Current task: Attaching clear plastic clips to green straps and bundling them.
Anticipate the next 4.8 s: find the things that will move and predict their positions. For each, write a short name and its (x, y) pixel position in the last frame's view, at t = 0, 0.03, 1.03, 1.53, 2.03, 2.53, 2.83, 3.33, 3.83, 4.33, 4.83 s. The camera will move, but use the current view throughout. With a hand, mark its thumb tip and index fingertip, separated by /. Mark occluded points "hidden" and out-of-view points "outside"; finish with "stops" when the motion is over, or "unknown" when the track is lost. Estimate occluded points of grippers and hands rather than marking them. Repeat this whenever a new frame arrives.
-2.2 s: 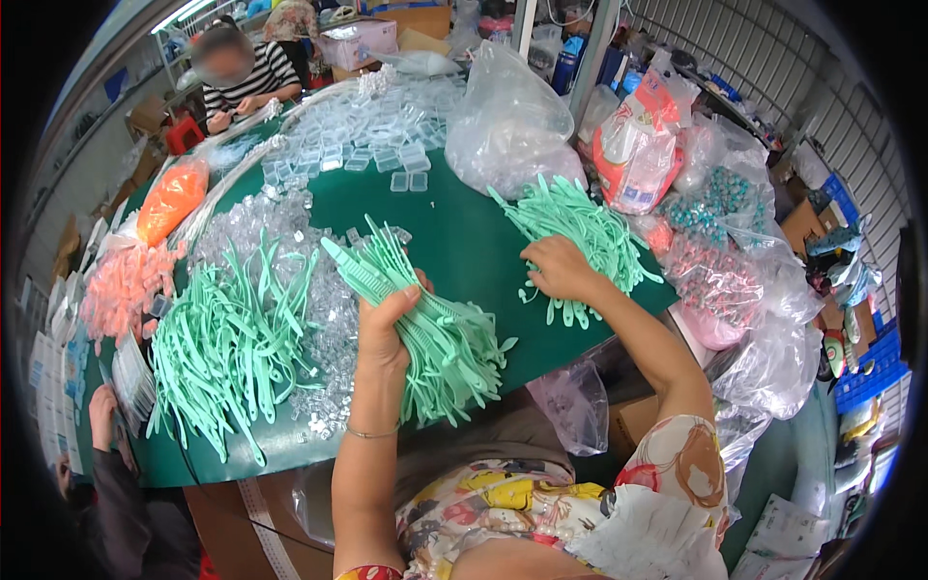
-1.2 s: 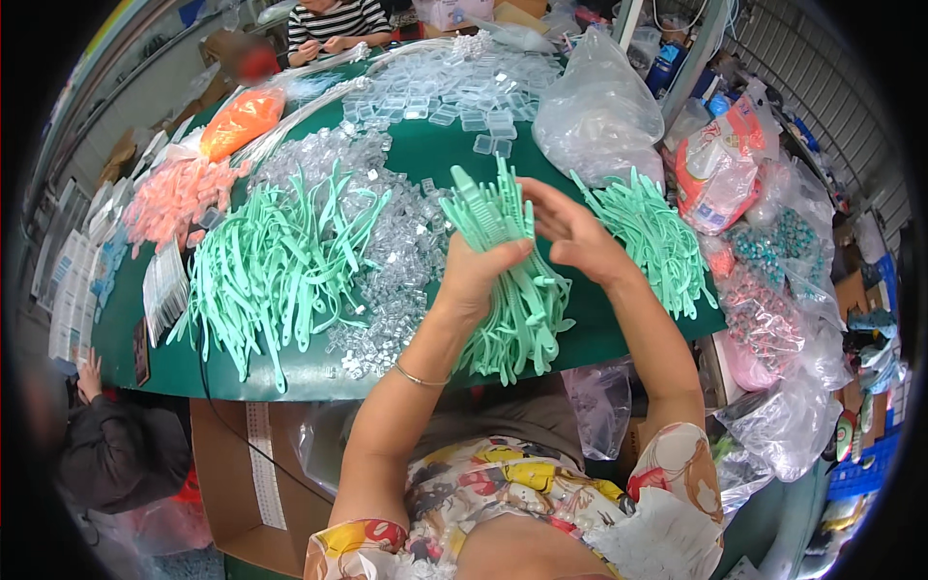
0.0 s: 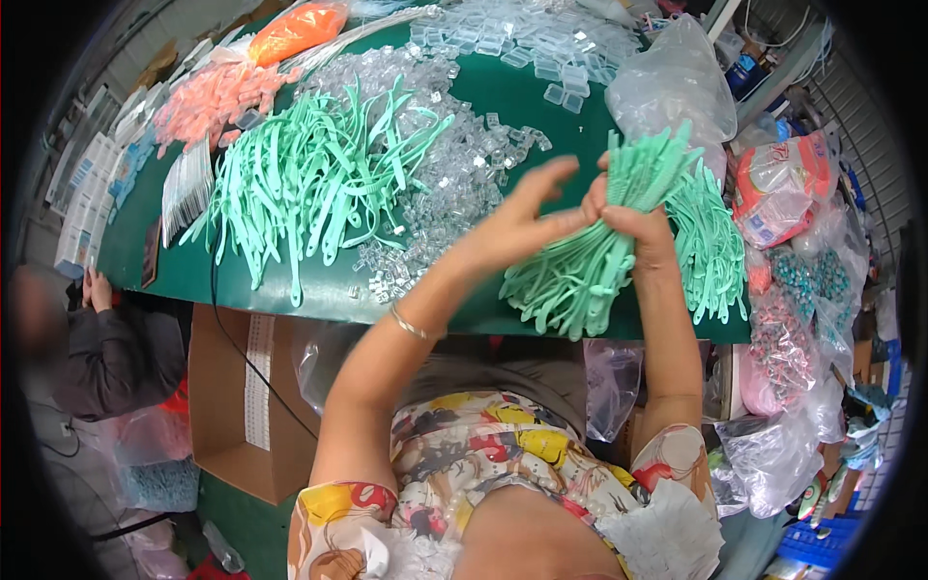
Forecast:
bundle of green straps: (612, 232) (614, 232) (575, 256) (577, 251) (580, 254) (580, 261) (581, 262) (583, 260) (579, 260) (574, 257) (573, 248)
clear plastic clip: hidden hidden hidden hidden hidden hidden hidden hidden hidden (484, 203) (535, 181)
left hand: (583, 226)/(577, 170) (577, 244)/(573, 187) (514, 225)/(510, 212) (518, 219)/(517, 209) (536, 202)/(533, 192) (425, 295)/(431, 281) (447, 296)/(454, 286) (400, 280)/(401, 266) (423, 253)/(431, 237) (481, 203)/(478, 201) (532, 185)/(535, 185)
right hand: (598, 212)/(595, 158) (611, 209)/(605, 156) (561, 218)/(547, 210) (566, 214)/(551, 204) (573, 213)/(555, 212) (569, 209)/(553, 205) (569, 214)/(554, 207) (570, 210)/(557, 201) (569, 212)/(553, 207) (563, 214)/(549, 204) (562, 214)/(551, 200)

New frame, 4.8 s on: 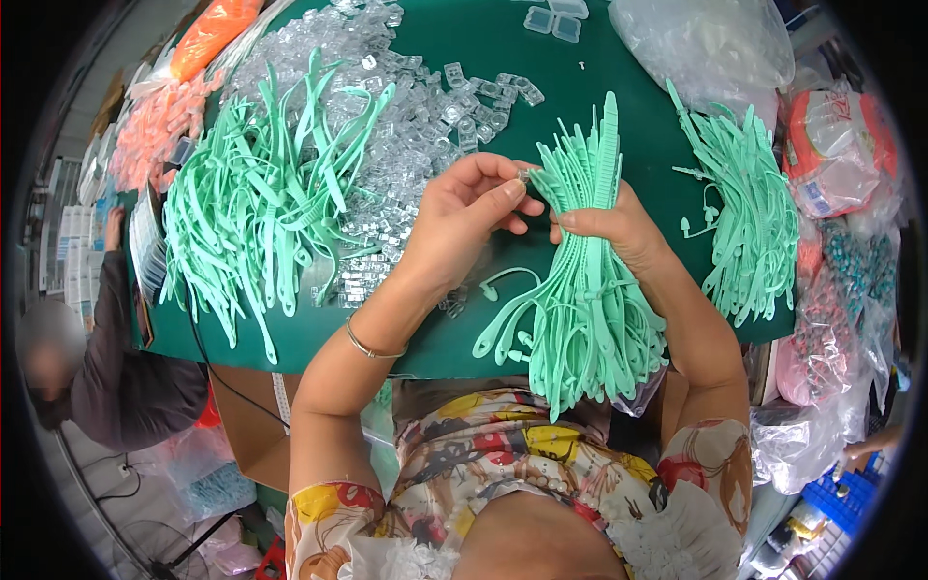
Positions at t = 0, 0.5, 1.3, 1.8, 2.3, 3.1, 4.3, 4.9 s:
clear plastic clip: (522, 173) (510, 178) (501, 182) (513, 186) (510, 192) (522, 205) (540, 215) hidden
left hand: (517, 182)/(523, 175) (506, 184)/(513, 179) (489, 178)/(502, 181) (503, 185)/(511, 197) (507, 191)/(506, 202) (519, 200)/(514, 211) (529, 203)/(516, 223) (541, 216)/(530, 230)
right hand: (566, 216)/(550, 185) (567, 215)/(558, 191) (565, 223)/(560, 198) (559, 223)/(557, 190) (556, 225)/(555, 185) (555, 226)/(556, 181) (562, 225)/(562, 185) (547, 234)/(554, 181)

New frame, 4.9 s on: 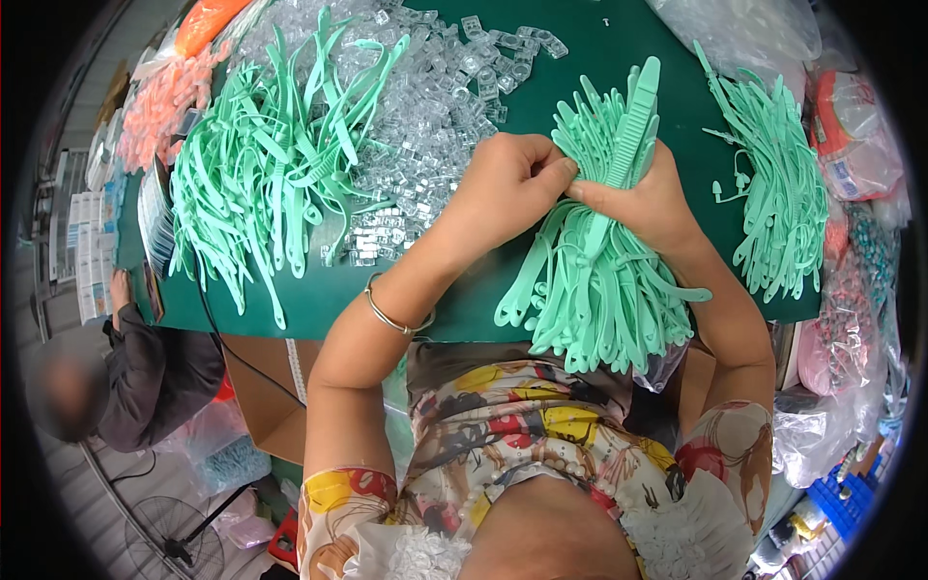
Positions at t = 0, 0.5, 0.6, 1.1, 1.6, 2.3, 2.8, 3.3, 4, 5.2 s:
clear plastic clip: hidden hidden hidden hidden hidden hidden hidden (512, 145) (543, 134) hidden
left hand: (568, 168)/(556, 184) (556, 142)/(553, 162) (552, 136)/(550, 157) (542, 160)/(533, 153) (529, 204)/(530, 198) (571, 148)/(564, 144) (557, 149)/(552, 150) (505, 156)/(509, 136) (537, 140)/(546, 126) (567, 169)/(556, 189)
right hand: (575, 187)/(581, 132) (581, 184)/(579, 133) (582, 183)/(580, 132) (593, 166)/(592, 134) (600, 156)/(600, 134) (599, 163)/(594, 134) (590, 162)/(585, 124) (593, 162)/(587, 125) (596, 171)/(587, 142) (578, 186)/(576, 127)

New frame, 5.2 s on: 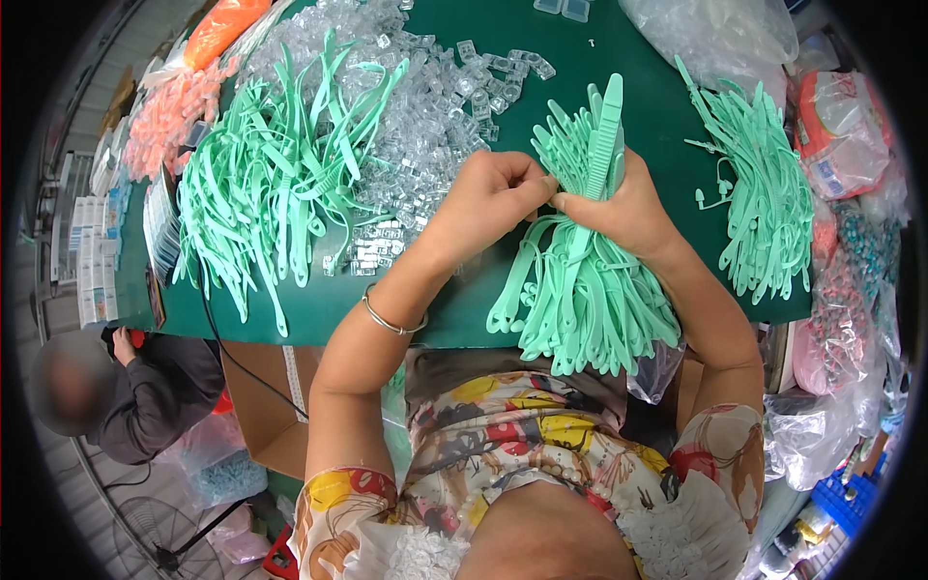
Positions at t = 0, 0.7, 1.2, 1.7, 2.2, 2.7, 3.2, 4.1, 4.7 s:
clear plastic clip: hidden hidden hidden hidden hidden (512, 177) (529, 161) hidden hidden
left hand: (553, 184)/(544, 203) (526, 166)/(514, 181) (530, 148)/(516, 139) (510, 203)/(501, 191) (517, 207)/(510, 196) (501, 179)/(505, 164) (518, 163)/(525, 155) (545, 186)/(538, 201) (523, 162)/(514, 170)
right hand: (564, 199)/(562, 145) (567, 187)/(568, 156) (582, 188)/(581, 164) (576, 187)/(569, 160) (581, 187)/(576, 165) (573, 182)/(569, 163) (567, 189)/(566, 155) (556, 201)/(557, 146) (576, 176)/(570, 151)

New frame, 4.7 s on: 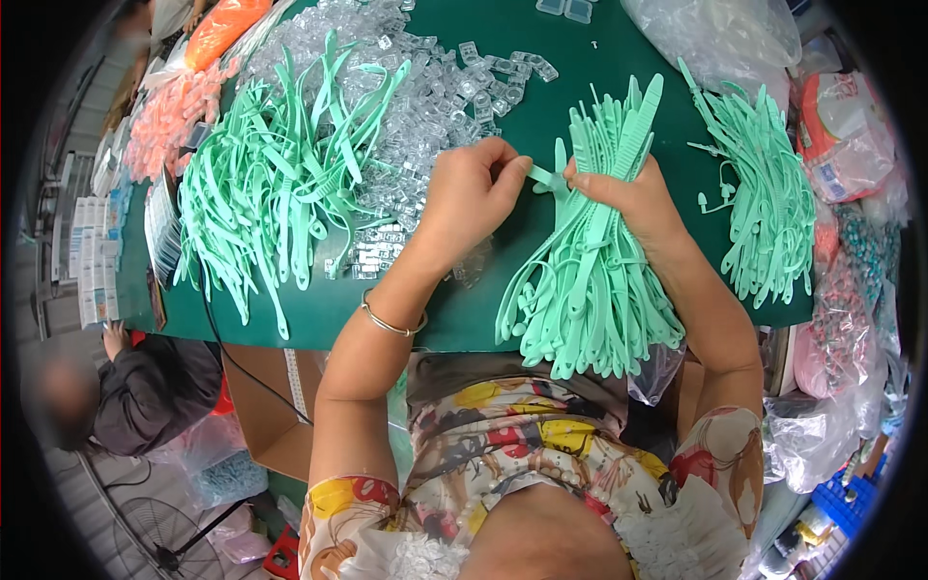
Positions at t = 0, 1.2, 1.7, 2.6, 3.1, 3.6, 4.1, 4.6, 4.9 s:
clear plastic clip: hidden (541, 157) (543, 159) (551, 168) (553, 188) (554, 190) (553, 182) hidden hidden
left hand: (527, 164)/(517, 172) (538, 169)/(538, 143) (539, 171)/(540, 143) (547, 167)/(554, 175) (539, 178)/(527, 191) (538, 169)/(532, 188) (529, 178)/(516, 186) (551, 185)/(543, 199) (543, 171)/(541, 185)
right hand: (580, 179)/(574, 153) (582, 175)/(574, 162) (580, 182)/(571, 162) (569, 184)/(571, 152) (566, 192)/(565, 153) (561, 204)/(559, 160) (566, 189)/(567, 155) (558, 199)/(561, 156) (563, 197)/(566, 159)

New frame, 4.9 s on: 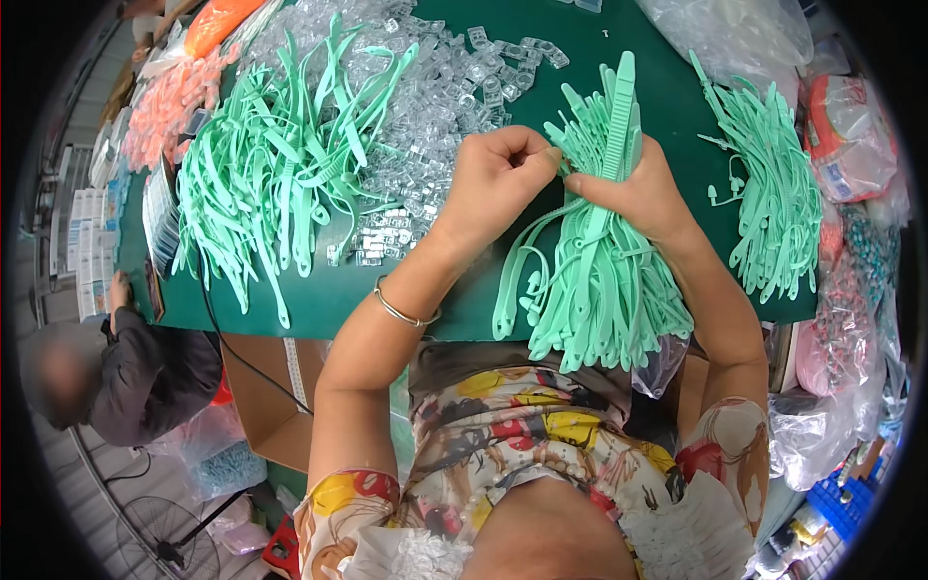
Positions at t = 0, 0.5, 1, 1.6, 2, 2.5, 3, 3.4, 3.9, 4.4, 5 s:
bundle of green straps: (603, 225) (611, 219) (597, 223) (548, 215) (537, 185) (542, 182) (535, 182) (541, 192) stops
left hand: (554, 158)/(551, 172) (535, 134)/(527, 138) (553, 152)/(547, 133) (502, 130)/(502, 104) (513, 180)/(510, 146) (517, 179)/(522, 140) (509, 179)/(515, 138) (488, 163)/(495, 125) (486, 155)/(484, 129) (490, 162)/(486, 147) (475, 158)/(469, 143)
right hand: (574, 185)/(577, 147) (591, 155)/(589, 140) (576, 168)/(570, 134) (526, 152)/(530, 112) (517, 123)/(532, 86) (520, 119)/(533, 75) (515, 120)/(528, 76) (525, 122)/(537, 77) stops

